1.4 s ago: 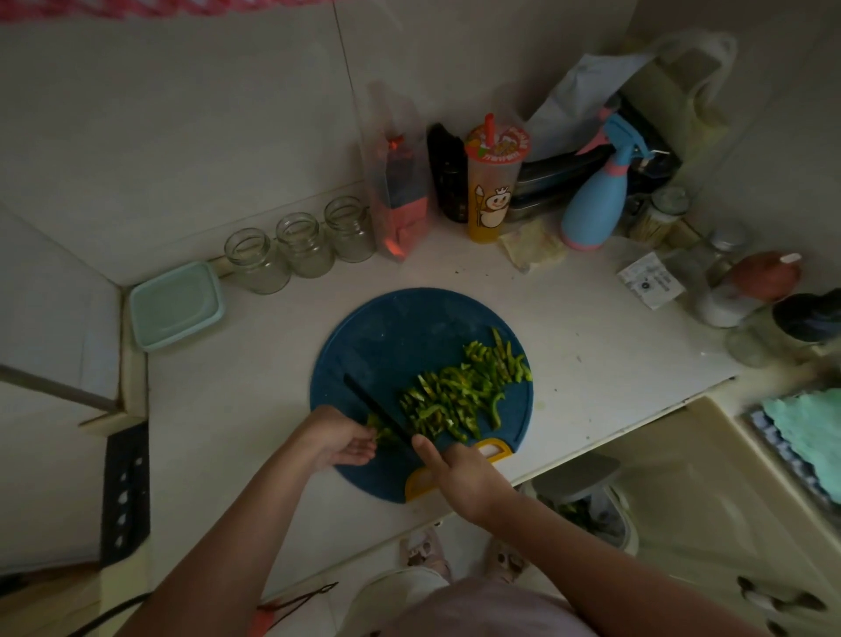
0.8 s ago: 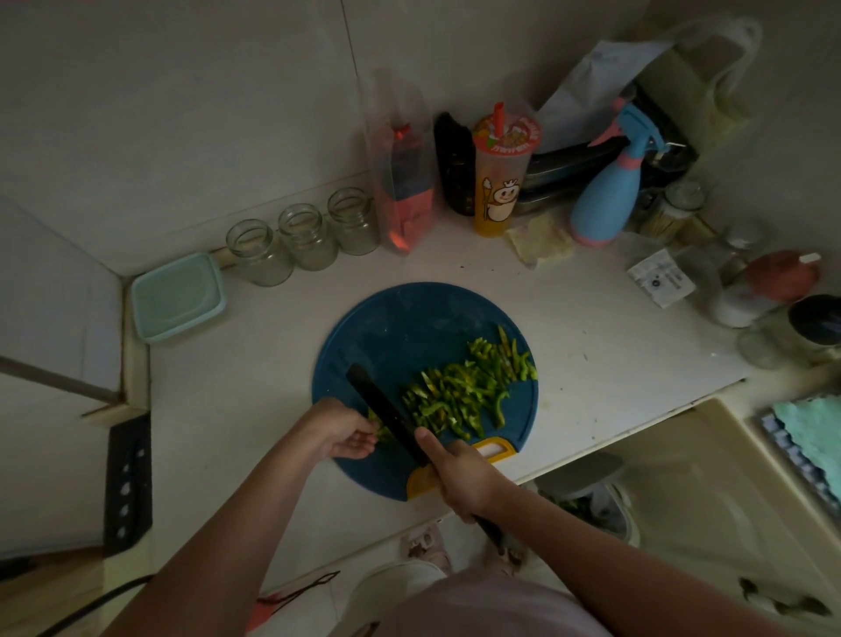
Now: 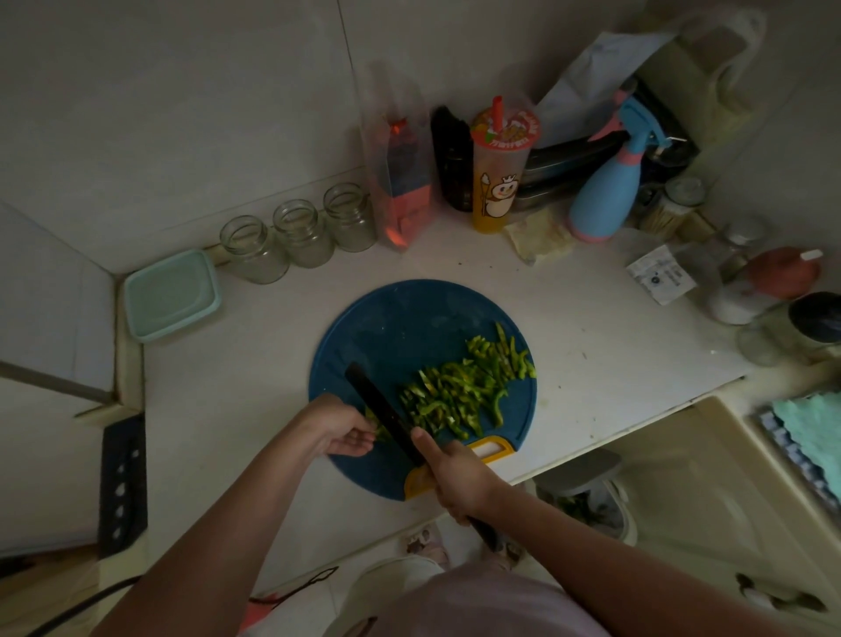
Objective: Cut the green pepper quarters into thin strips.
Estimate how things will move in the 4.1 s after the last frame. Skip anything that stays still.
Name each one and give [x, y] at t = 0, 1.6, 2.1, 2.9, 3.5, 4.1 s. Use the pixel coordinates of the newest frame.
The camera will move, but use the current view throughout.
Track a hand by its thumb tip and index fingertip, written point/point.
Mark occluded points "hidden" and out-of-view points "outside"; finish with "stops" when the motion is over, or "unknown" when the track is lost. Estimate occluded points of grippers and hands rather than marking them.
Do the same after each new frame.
black kitchen knife: [409, 445] [412, 408] [400, 437] [392, 438] [388, 417] [391, 422]
green pepper quarter: [374, 422] [377, 422] [374, 427] [379, 435] [378, 429] [393, 426]
right hand: [415, 429]/[417, 472] [419, 409]/[431, 451] [405, 431]/[424, 474] [397, 439]/[415, 481] [393, 411]/[402, 447] [397, 420]/[421, 458]

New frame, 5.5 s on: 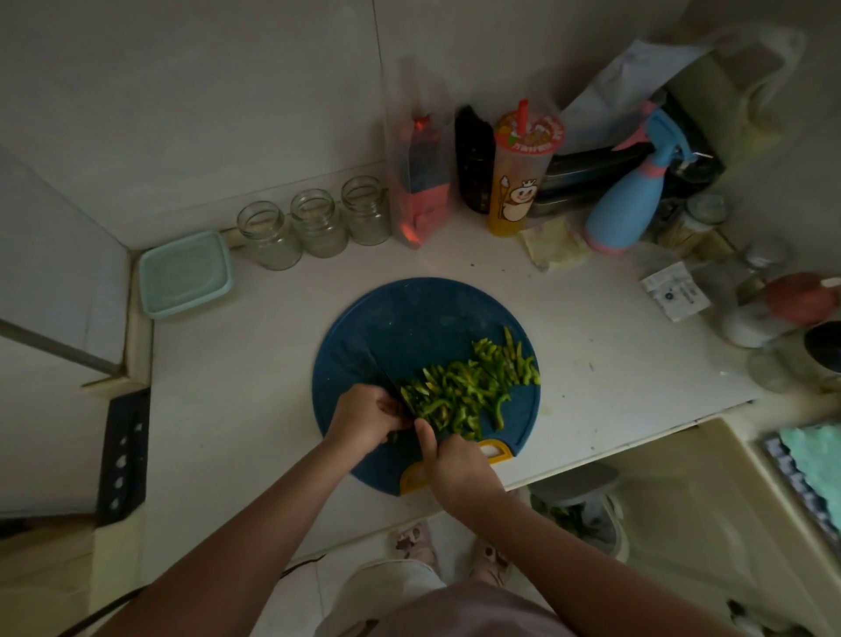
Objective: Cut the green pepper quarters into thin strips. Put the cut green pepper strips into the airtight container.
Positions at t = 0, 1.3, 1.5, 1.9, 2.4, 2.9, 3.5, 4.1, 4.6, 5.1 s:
black kitchen knife: [411, 419] [400, 411] [396, 407] [395, 406] [396, 413] [394, 404] [415, 418] [430, 429] [472, 400] [607, 346]
green pepper quarter: [405, 415] [397, 415] [395, 412] [394, 411] [392, 414] [395, 403] [399, 393] hidden hidden hidden
left hand: [410, 421]/[404, 417] [398, 410]/[380, 420] [398, 411]/[380, 419] [398, 413]/[380, 419] [396, 413]/[378, 418] [395, 410]/[382, 402] [411, 403]/[397, 384] [398, 401]/[387, 391] [416, 395]/[405, 407] [413, 360]/[397, 349]
right hand: [416, 440]/[428, 458] [413, 409]/[450, 452] [408, 406]/[448, 454] [408, 403]/[443, 451] [405, 414]/[428, 447] [408, 402]/[428, 434] [432, 418]/[447, 452] [436, 407]/[445, 458] [470, 365]/[484, 424] [584, 347]/[602, 355]

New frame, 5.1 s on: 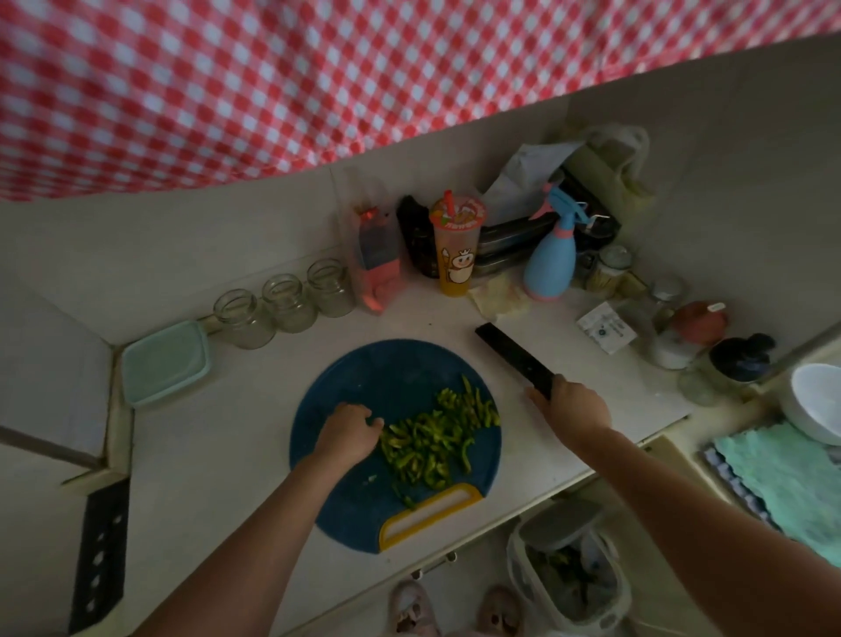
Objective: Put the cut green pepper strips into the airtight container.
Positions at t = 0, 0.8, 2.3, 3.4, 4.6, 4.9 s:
black kitchen knife: [543, 381] [504, 353] [519, 375] stops
clear plastic container: [170, 369] [170, 369] [375, 367] [390, 393] [388, 383] [461, 380]
mint green container lid: [166, 363] [166, 363] [345, 367] [320, 384] [217, 480] [217, 480]
left hand: [381, 416]/[367, 409] [239, 390]/[237, 369] [366, 373]/[351, 320] [302, 409]/[322, 347] [357, 404]/[354, 391] [353, 381]/[364, 395]
right hand: [531, 385]/[550, 390] [465, 349]/[476, 334] [348, 370]/[356, 331] [398, 387]/[375, 375] [429, 356]/[410, 369] [496, 371]/[489, 375]

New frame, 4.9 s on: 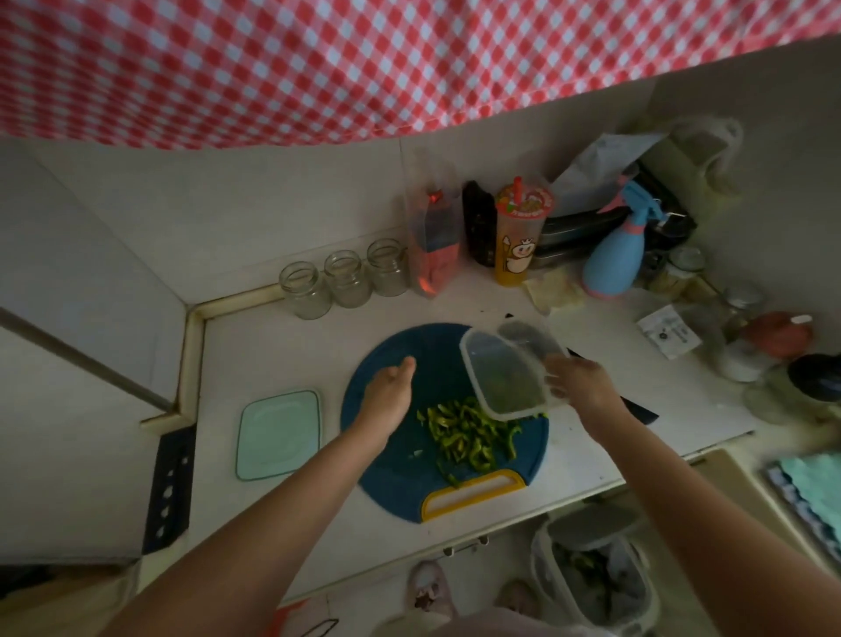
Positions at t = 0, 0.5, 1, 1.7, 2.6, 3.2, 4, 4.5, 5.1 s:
round blue cutting board: [444, 419] [446, 417] [436, 411] [351, 381] [388, 384] [389, 377] [388, 377] [379, 375] [379, 372]
pile of green pepper strips: [470, 429] [470, 429] [470, 429] [389, 391] [426, 369] [442, 362] [434, 359] [452, 370] [523, 364]
left hand: [411, 357]/[417, 372] [372, 421]/[377, 433] [341, 396]/[368, 408] [236, 372]/[273, 381] [281, 387]/[313, 394] [286, 380]/[318, 385] [282, 369]/[316, 379] [279, 376]/[310, 380] [274, 379]/[312, 376]
right hand: [550, 363]/[542, 367] [545, 375]/[542, 374] [553, 374]/[545, 374] [541, 370]/[552, 362] [434, 392]/[439, 378] [500, 383]/[504, 371] [438, 392]/[429, 337] [475, 385]/[477, 360] [381, 401]/[381, 364]

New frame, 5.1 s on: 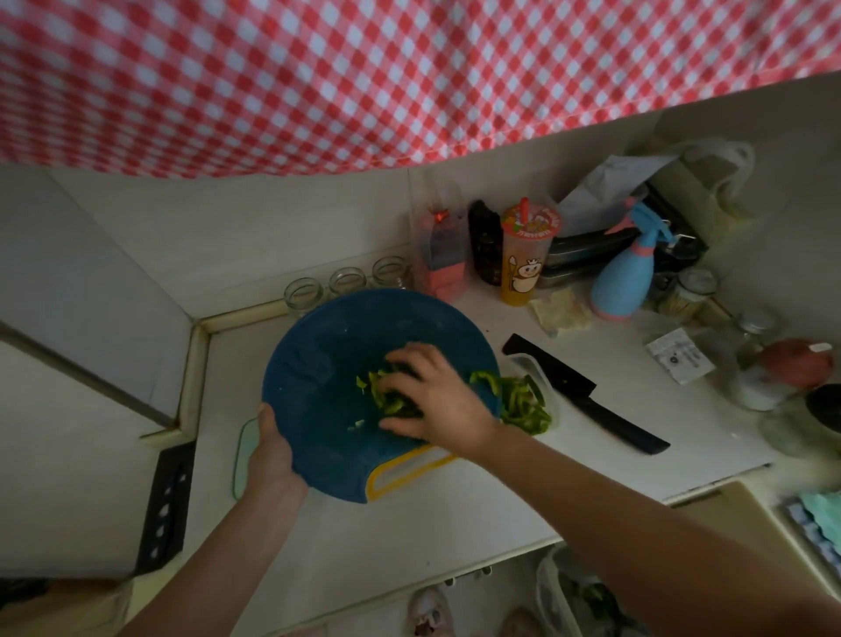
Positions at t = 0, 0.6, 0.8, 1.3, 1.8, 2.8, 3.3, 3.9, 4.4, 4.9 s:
round blue cutting board: [381, 393] [394, 397] [396, 398] [386, 394] [379, 389] [401, 382] [395, 384] [392, 379] [345, 399] [350, 456]
left hand: [274, 398]/[313, 395] [284, 394]/[320, 397] [290, 394]/[326, 399] [290, 394]/[323, 394] [277, 390]/[312, 386] [298, 373]/[334, 368] [300, 364]/[334, 362] [301, 359]/[333, 352] [239, 388]/[275, 385] [235, 437]/[273, 448]
right hand: [382, 424]/[383, 385] [401, 390]/[401, 367] [404, 417]/[410, 386] [458, 403]/[459, 389] [500, 393]/[504, 387] [412, 392]/[407, 390] [510, 392]/[508, 389] [506, 392]/[499, 389] [513, 392]/[505, 392] [424, 472]/[427, 442]

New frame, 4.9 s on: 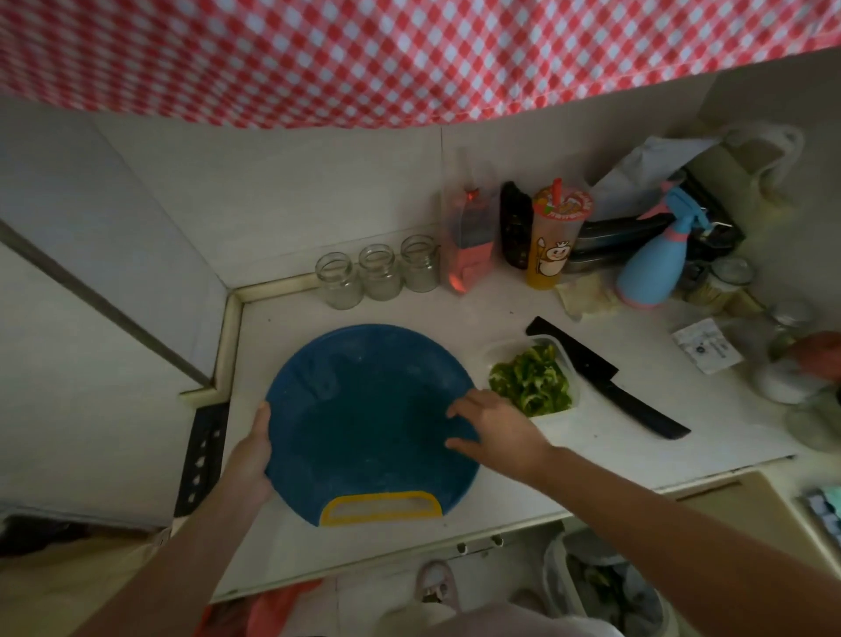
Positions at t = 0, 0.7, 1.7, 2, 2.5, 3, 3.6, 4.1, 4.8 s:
round blue cutting board: [373, 423] [401, 428] [402, 415] stops
clear plastic container: [530, 378] [530, 378] [530, 378] [530, 378] [541, 391] [548, 373] [545, 373] [523, 359] [309, 321]
mint green container lid: [292, 412] [291, 415] [275, 355] [445, 332] [541, 382] [547, 368] [544, 371] [522, 353] [306, 310]
left hand: [270, 395]/[303, 409] [274, 435]/[269, 434] [277, 363]/[262, 379] [428, 363]/[415, 357] [516, 360]/[497, 334] [548, 424]/[513, 330] [546, 423]/[519, 326] [505, 353]/[453, 337] [298, 327]/[303, 335]
right hand: [446, 438]/[449, 411] [465, 441]/[452, 415] [441, 417]/[441, 408] [440, 321]/[439, 344] [576, 351]/[580, 369] [576, 350]/[580, 360] [578, 357]/[571, 337] [569, 349]/[565, 339] [441, 333]/[441, 326]

